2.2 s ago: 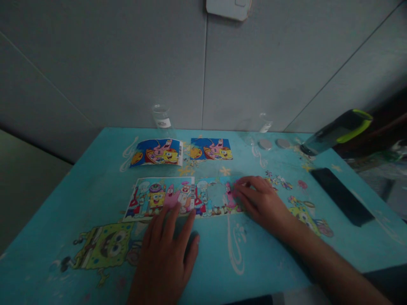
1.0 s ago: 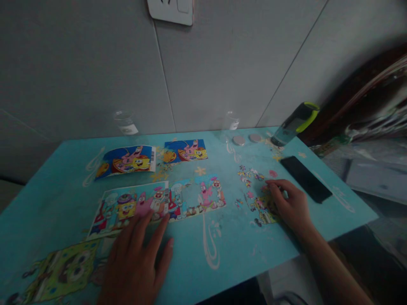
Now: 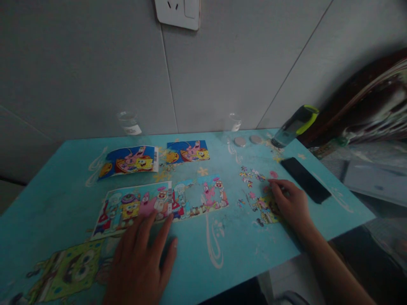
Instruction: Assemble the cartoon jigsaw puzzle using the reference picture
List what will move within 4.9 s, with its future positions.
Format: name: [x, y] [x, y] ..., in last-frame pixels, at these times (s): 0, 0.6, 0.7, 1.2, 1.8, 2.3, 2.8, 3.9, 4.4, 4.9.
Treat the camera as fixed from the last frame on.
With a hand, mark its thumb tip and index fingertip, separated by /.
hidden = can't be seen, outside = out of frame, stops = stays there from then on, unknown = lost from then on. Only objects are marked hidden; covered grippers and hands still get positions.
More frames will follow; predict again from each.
purple and blue puzzle piece: [262, 178] [261, 177] [261, 178] [253, 183] [221, 187] [219, 185] [217, 192] [217, 196] [238, 172] [264, 172]
right hand: [272, 185]/[269, 183] [266, 184]/[265, 177] [264, 183]/[262, 177] [256, 186]/[254, 182] [226, 188]/[223, 188] [226, 188]/[221, 187] [223, 195]/[219, 195] [224, 198]/[220, 198] [244, 176]/[242, 174] [270, 174]/[268, 173]

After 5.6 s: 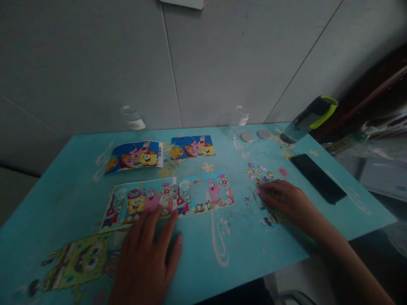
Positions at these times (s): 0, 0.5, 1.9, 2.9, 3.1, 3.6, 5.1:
pink puzzle piece: [259, 191] [249, 192] [219, 195] [217, 191] [217, 192] stops
right hand: [263, 195]/[258, 191] [254, 191]/[252, 193] [221, 189]/[215, 192] [225, 193]/[220, 194] [224, 194]/[219, 196] [222, 196]/[217, 197] [293, 150]/[288, 145]

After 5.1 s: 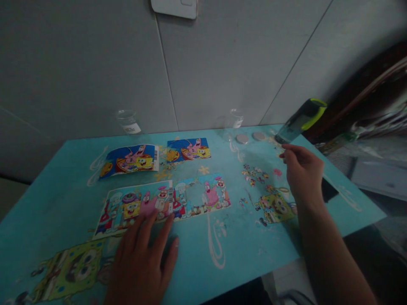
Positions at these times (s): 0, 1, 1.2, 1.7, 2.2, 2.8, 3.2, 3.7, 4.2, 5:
orange multicolored puzzle piece: hidden hidden hidden [262, 202] [262, 202] [270, 187] [267, 188] [265, 188] [228, 186] [222, 186]
right hand: [286, 151]/[281, 146] [271, 166]/[269, 166] [273, 171]/[271, 171] [270, 204]/[265, 204] [266, 203]/[264, 202] [275, 191]/[272, 188] [270, 190]/[268, 187] [268, 189]/[269, 188] [233, 185]/[232, 186] [226, 188]/[224, 189]

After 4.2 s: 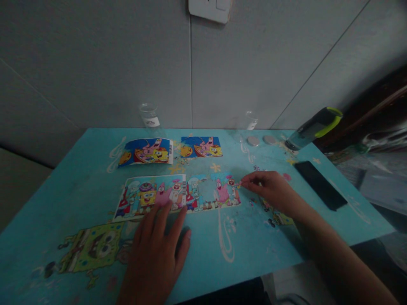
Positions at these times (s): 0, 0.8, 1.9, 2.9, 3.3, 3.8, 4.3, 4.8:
orange multicolored puzzle piece: [239, 186] [232, 185] [248, 187] [248, 187] [248, 187] [248, 187] [248, 187] hidden
yellow puzzle piece: hidden hidden hidden hidden hidden [267, 207] [263, 202] [234, 195]
left hand: [185, 232]/[186, 211] [184, 233]/[186, 210] [181, 229]/[175, 203] [180, 227]/[176, 205] [181, 227]/[175, 204] [181, 227]/[177, 204] [182, 229]/[179, 205] [183, 230]/[180, 207]
right hand: [245, 184]/[242, 186] [237, 187]/[234, 188] [286, 169]/[283, 168] [280, 172]/[276, 172] [278, 173]/[274, 173] [272, 198]/[268, 197] [266, 205]/[267, 204] [236, 191]/[231, 190]

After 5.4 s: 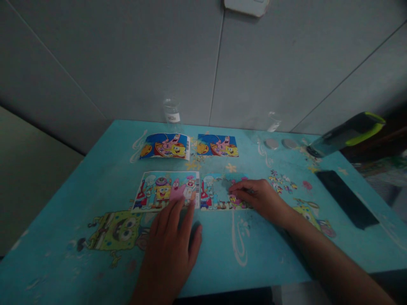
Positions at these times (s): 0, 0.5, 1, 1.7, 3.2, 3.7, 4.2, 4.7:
right hand: [235, 192]/[228, 192] [240, 191]/[233, 188] [244, 189]/[237, 188] [239, 197]/[234, 197] [246, 194]/[235, 192] [241, 205]/[229, 203] [255, 188]/[244, 187] [253, 189]/[244, 187]

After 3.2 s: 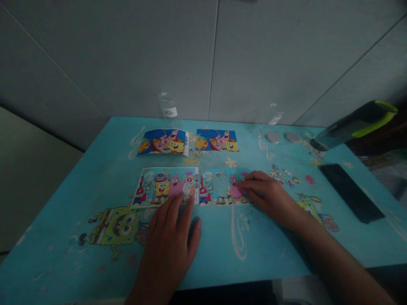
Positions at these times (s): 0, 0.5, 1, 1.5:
right hand: [246, 190]/[235, 187] [240, 200]/[228, 198] [255, 184]/[244, 182] [254, 184]/[244, 183]

